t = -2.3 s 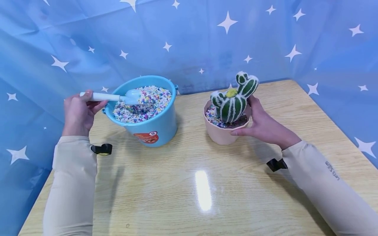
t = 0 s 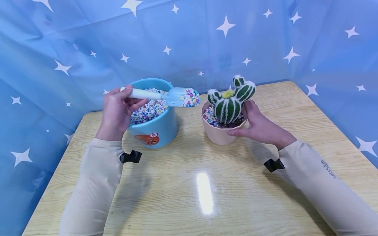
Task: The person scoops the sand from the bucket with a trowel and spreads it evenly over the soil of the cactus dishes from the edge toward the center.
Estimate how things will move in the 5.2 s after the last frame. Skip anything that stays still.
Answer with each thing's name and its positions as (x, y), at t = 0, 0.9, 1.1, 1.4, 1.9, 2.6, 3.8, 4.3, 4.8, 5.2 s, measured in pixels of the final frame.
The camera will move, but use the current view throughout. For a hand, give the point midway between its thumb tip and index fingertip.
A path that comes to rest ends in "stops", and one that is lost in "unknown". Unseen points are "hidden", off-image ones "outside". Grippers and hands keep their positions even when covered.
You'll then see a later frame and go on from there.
light blue trowel with white handle: (162, 96) (172, 99) (172, 99) (175, 100) (177, 100) (178, 101) (181, 103) (183, 103) (182, 100) (184, 100)
left hand: (138, 86) (149, 84) (151, 84) (154, 84) (156, 82) (157, 81) (163, 80) (165, 80) (165, 79) (168, 78)

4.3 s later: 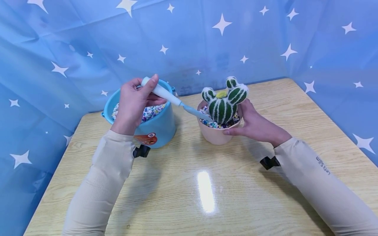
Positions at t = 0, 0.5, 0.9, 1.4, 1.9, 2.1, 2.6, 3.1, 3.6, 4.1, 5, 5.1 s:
light blue trowel with white handle: (178, 102) (177, 100) (178, 99) (179, 99) (149, 88) (119, 81) (94, 87) (110, 91) (114, 99) stops
left hand: (160, 79) (159, 79) (163, 78) (168, 77) (123, 69) (88, 64) (72, 66) (94, 74) (97, 87) (97, 88) stops

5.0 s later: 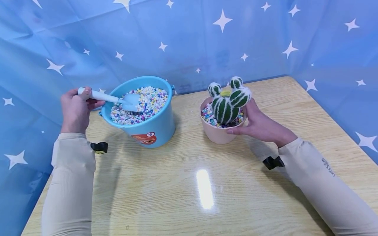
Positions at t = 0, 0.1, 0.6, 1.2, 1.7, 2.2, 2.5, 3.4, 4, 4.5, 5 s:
light blue trowel with white handle: (113, 99) (113, 99) (112, 98) (115, 97) (133, 95) (142, 94) (149, 95) (163, 97) (167, 98) stops
left hand: (93, 87) (93, 88) (90, 92) (91, 92) (106, 88) (116, 86) (122, 85) (140, 83) (145, 82) stops

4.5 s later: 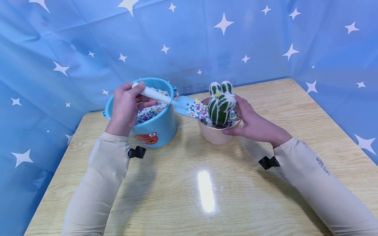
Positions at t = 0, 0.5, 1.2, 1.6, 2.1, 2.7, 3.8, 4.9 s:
light blue trowel with white handle: (169, 100) (170, 100) (172, 102) (174, 103) (175, 104) (177, 104) (183, 105) (177, 107)
left hand: (149, 83) (150, 83) (152, 82) (153, 82) (156, 82) (158, 81) (164, 80) (156, 87)

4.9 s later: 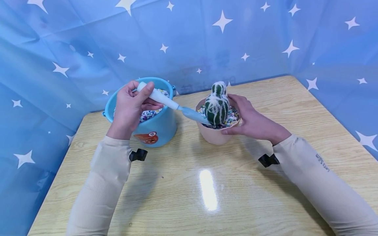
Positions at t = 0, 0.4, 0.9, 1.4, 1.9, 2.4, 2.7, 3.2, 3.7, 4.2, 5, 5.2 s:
light blue trowel with white handle: (177, 106) (177, 106) (168, 103) (124, 96) (105, 97) (102, 99) (107, 94) (115, 95) (116, 101) (119, 101) (120, 99) (119, 98)
left hand: (155, 87) (154, 85) (144, 84) (93, 84) (73, 89) (75, 84) (85, 73) (96, 78) (96, 88) (101, 89) (99, 90) (97, 92)

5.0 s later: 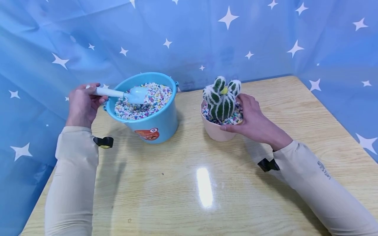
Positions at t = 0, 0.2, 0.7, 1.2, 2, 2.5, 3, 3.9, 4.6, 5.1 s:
light blue trowel with white handle: (121, 94) (121, 93) (121, 92) (138, 94) (155, 95) (165, 96) (170, 98) (173, 98) (176, 95) (180, 94)
left hand: (101, 84) (99, 86) (97, 88) (111, 87) (130, 85) (141, 84) (148, 83) (152, 79) (159, 73) (166, 69)

